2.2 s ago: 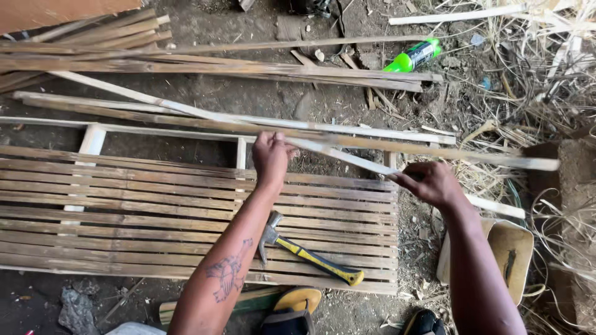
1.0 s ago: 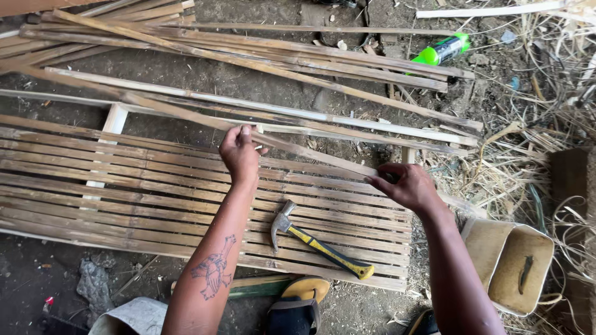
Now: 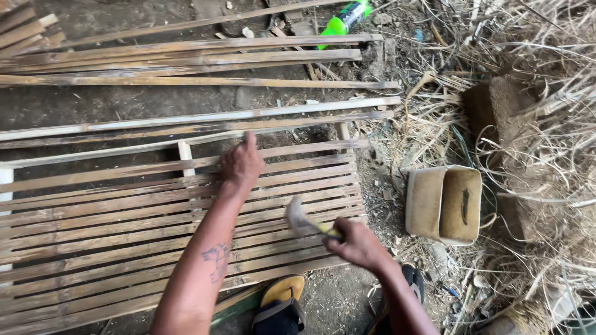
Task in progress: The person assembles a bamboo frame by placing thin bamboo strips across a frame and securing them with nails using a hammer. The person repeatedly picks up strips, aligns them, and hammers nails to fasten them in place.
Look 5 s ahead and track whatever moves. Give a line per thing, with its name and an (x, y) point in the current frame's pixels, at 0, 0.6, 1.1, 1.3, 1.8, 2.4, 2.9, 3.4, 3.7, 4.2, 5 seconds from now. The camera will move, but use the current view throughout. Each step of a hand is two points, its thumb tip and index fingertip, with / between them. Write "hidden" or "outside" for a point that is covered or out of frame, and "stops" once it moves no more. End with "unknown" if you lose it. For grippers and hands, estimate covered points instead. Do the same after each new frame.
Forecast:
claw hammer with yellow and black handle: (321, 228) (378, 146) (380, 139) (385, 154) (390, 207) (375, 183) (390, 177) (373, 191) (373, 192) (398, 186) (424, 204)
thin bamboo strip: (140, 170) (167, 174) (181, 168) (178, 171) (171, 171) (176, 168) (178, 168) (175, 168) (175, 169) (173, 168) (209, 160)
left hand: (251, 149)/(250, 142) (265, 149)/(275, 149) (349, 137)/(352, 132) (353, 138)/(353, 136) (340, 142)/(338, 140) (343, 140)/(346, 138) (354, 143)/(354, 143) (341, 148)/(346, 141) (337, 149)/(346, 144) (343, 152)/(347, 146) (357, 140)/(358, 133)
right hand: (328, 242)/(337, 241) (360, 146)/(363, 147) (359, 140)/(362, 141) (376, 158)/(389, 144) (377, 215)/(378, 215) (370, 198)/(374, 207) (383, 200)/(383, 210) (371, 211)/(372, 224) (369, 213)/(370, 224) (388, 217)/(386, 224) (409, 224)/(398, 232)

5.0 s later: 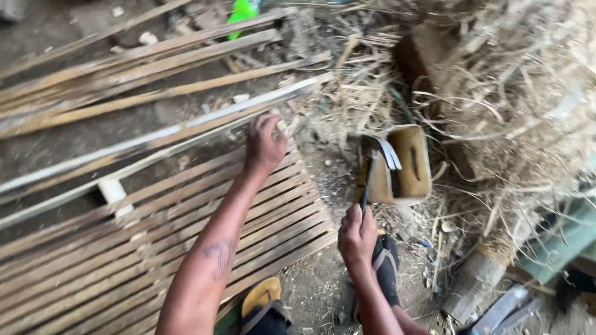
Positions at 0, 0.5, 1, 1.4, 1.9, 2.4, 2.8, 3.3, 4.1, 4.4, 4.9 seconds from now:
claw hammer with yellow and black handle: (367, 181) (444, 195) (399, 187) (168, 240) (101, 254) (86, 260) (120, 255) (61, 273) (94, 258) (175, 251) (235, 245)
thin bamboo strip: (102, 212) (102, 212) (102, 212) (102, 212) outside outside outside (1, 253) (12, 239) (53, 226) (53, 226)
left hand: (286, 131)/(287, 124) (390, 155)/(388, 156) (321, 167)/(314, 168) (98, 230)/(96, 222) (93, 213)/(92, 214) (89, 217)/(91, 215) (86, 218)/(83, 212) (89, 218)/(87, 213) (94, 216)/(91, 209) (85, 221)/(76, 211) (349, 224)/(357, 201)
right hand: (357, 206)/(349, 215) (424, 216)/(409, 222) (389, 202)/(376, 210) (195, 244)/(212, 250) (137, 254)/(164, 255) (124, 257)/(148, 252) (153, 254)/(174, 251) (100, 275)/(126, 265) (128, 269)/(143, 259) (205, 252)/(218, 243) (384, 171)/(381, 168)

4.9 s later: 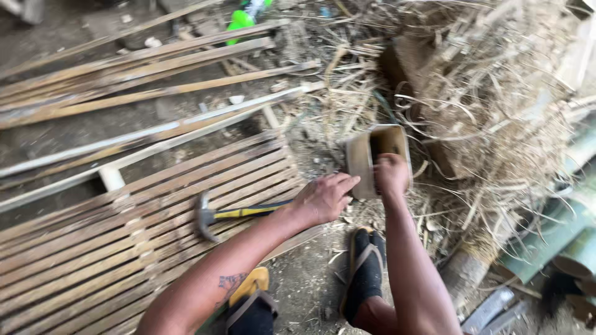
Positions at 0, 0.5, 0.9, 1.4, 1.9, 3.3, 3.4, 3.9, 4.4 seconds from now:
thin bamboo strip: hidden hidden hidden hidden hidden (49, 74) (52, 73) outside (22, 221)
left hand: (347, 197)/(353, 176) (343, 191)/(345, 183) (339, 187)/(340, 181) (302, 146)/(303, 135) (223, 126)/(224, 129) (185, 110)/(182, 108) (182, 113)/(179, 112) (149, 132)/(144, 127) (148, 172)/(147, 165)
right hand: (381, 159)/(377, 157) (369, 162)/(370, 163) (377, 162)/(376, 163) (311, 142)/(308, 144) (229, 81)/(231, 75) (202, 65)/(193, 49) (201, 66)/(193, 34) (232, 88)/(245, 87) (228, 142)/(228, 132)

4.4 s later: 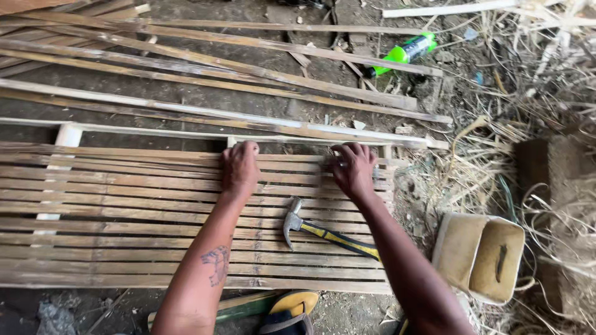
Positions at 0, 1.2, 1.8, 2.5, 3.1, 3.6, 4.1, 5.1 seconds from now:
claw hammer with yellow and black handle: (326, 234) (419, 164) (415, 160) (423, 194) (457, 208) (412, 195) (456, 232) (529, 301)
thin bamboo strip: (158, 154) (183, 151) (213, 146) (225, 140) (223, 144) (224, 144) (166, 148) (166, 148)
left hand: (251, 155)/(254, 148) (252, 156)/(255, 148) (394, 153)/(397, 150) (392, 158)/(394, 157) (382, 159)/(392, 156) (382, 162)/(391, 155) (400, 167)/(411, 162) (513, 258)/(519, 260)
right hand: (330, 161)/(335, 153) (396, 162)/(398, 164) (401, 165)/(399, 162) (409, 220)/(403, 226) (431, 222)/(424, 218) (399, 220)/(395, 228) (436, 246)/(427, 250) (499, 306)/(484, 304)

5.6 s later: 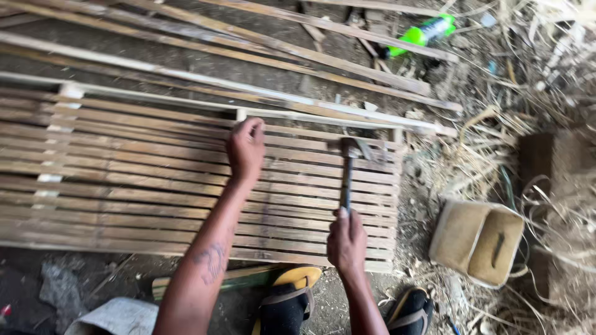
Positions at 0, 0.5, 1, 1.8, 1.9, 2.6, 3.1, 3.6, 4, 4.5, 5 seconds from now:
claw hammer with yellow and black handle: (347, 184) (274, 150) (278, 162) (289, 125) (290, 127) (284, 165) (304, 200) stops
thin bamboo strip: (154, 112) (157, 105) (149, 110) (156, 105) (157, 108) (152, 92) (165, 124) stops
bamboo strip with pale inner face: (228, 85) (228, 85) (228, 85) (228, 85) (228, 85) (228, 85) (228, 85) (228, 85) (228, 85) (287, 99) (297, 106)
left hand: (262, 126)/(262, 122) (236, 121)/(237, 121) (221, 121)/(222, 115) (224, 122)/(222, 117) (222, 121)/(222, 117) (222, 117)/(216, 115) (349, 149)/(347, 121) (379, 149)/(370, 119) (381, 151)/(376, 119) stops
right hand: (344, 210)/(334, 215) (267, 176)/(278, 185) (273, 182)/(283, 189) (278, 173)/(283, 182) (268, 169)/(273, 173) (279, 189)/(290, 187) (369, 170)/(371, 165) (438, 150)/(443, 144) (464, 154)/(472, 145) (454, 142)/(456, 123) (476, 140)/(496, 118)

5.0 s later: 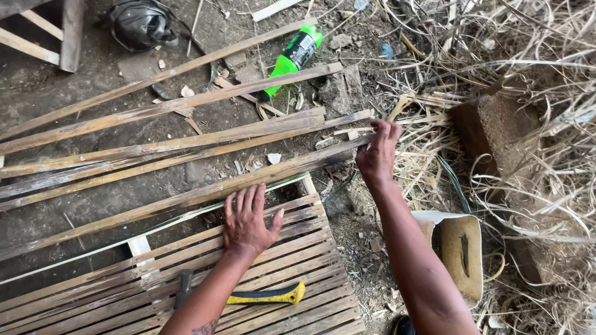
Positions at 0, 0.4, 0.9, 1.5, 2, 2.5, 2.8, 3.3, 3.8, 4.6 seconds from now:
bamboo strip with pale inner face: (182, 199) (179, 201) (100, 218) stops
thin bamboo strip: (168, 74) (168, 74) (168, 74) (136, 90) (143, 120) outside outside outside outside outside
bamboo strip with pale inner face: (172, 105) (172, 105) (172, 105) (141, 118) (105, 138) (123, 112) stops
green plastic soda bottle: (293, 59) (293, 59) (293, 59) (317, 51) (308, 22) (308, 22) (308, 22) (308, 22) (308, 22) hidden
left hand: (280, 212)/(259, 182) (279, 211)/(258, 181) (273, 213)/(250, 187) (267, 221)/(251, 190) (261, 213)/(242, 185) (90, 275)/(57, 266) (101, 257)/(86, 247) (138, 247)/(129, 240) (141, 242)/(135, 236) (314, 282)/(317, 276)
right hand: (373, 144)/(376, 120) (376, 148)/(389, 121) (257, 118)/(252, 102) (182, 64)/(183, 73) (234, 94)/(246, 100) (146, 240)/(156, 232) (147, 242)/(150, 233) (304, 183)/(312, 178) (302, 188)/(304, 183) (400, 231)/(396, 226)

